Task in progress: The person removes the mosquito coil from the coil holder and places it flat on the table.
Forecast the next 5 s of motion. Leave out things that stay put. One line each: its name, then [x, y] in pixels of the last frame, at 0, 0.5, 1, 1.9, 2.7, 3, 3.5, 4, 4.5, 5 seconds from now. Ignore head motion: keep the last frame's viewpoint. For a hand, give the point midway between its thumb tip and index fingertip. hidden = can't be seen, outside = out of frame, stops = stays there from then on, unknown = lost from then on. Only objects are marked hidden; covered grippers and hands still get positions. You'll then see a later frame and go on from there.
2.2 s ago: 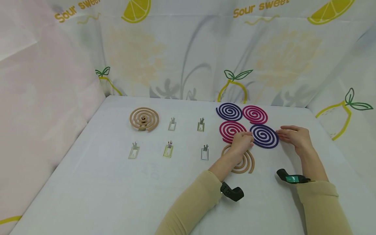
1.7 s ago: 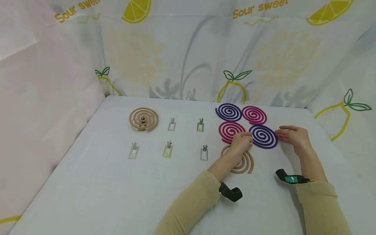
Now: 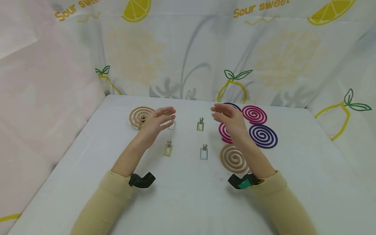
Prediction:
tan spiral mosquito coil: [143, 117] [143, 117] [143, 117] [143, 117] [143, 117] [143, 117] [143, 118] [144, 116] [146, 114] [152, 113]
left hand: [169, 112] [143, 104] [125, 108] [126, 114] [127, 115] [127, 115] [126, 114] [126, 113] [128, 111] [133, 109]
right hand: [211, 109] [180, 105] [164, 108] [156, 116] [157, 119] [156, 120] [155, 119] [156, 117] [158, 115] [165, 112]

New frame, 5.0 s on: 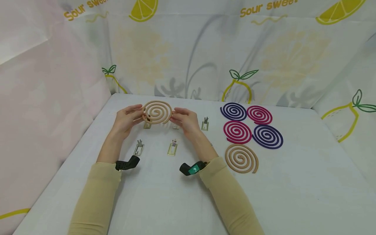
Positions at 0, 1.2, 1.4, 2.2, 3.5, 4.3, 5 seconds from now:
tan spiral mosquito coil: [157, 112] [170, 112] [172, 114] [190, 120] [222, 130] [242, 136] [259, 138]
left hand: [139, 108] [151, 109] [154, 110] [172, 117] [205, 125] [225, 130] [242, 132]
right hand: [170, 111] [181, 108] [184, 109] [202, 116] [233, 127] [255, 132] [270, 135]

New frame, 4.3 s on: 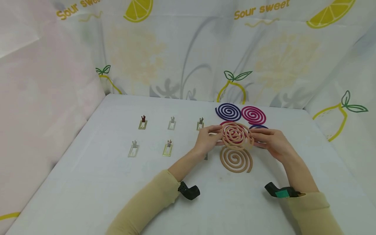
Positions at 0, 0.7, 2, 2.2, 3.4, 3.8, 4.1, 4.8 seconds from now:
tan spiral mosquito coil: [237, 136] [253, 139] [268, 156] [269, 157] [271, 163] stops
left hand: [220, 130] [237, 133] [252, 151] [252, 152] [254, 156] [254, 156] [253, 153] [238, 137]
right hand: [249, 132] [264, 135] [278, 148] [279, 150] [280, 155] [279, 156] [279, 156] [279, 152]

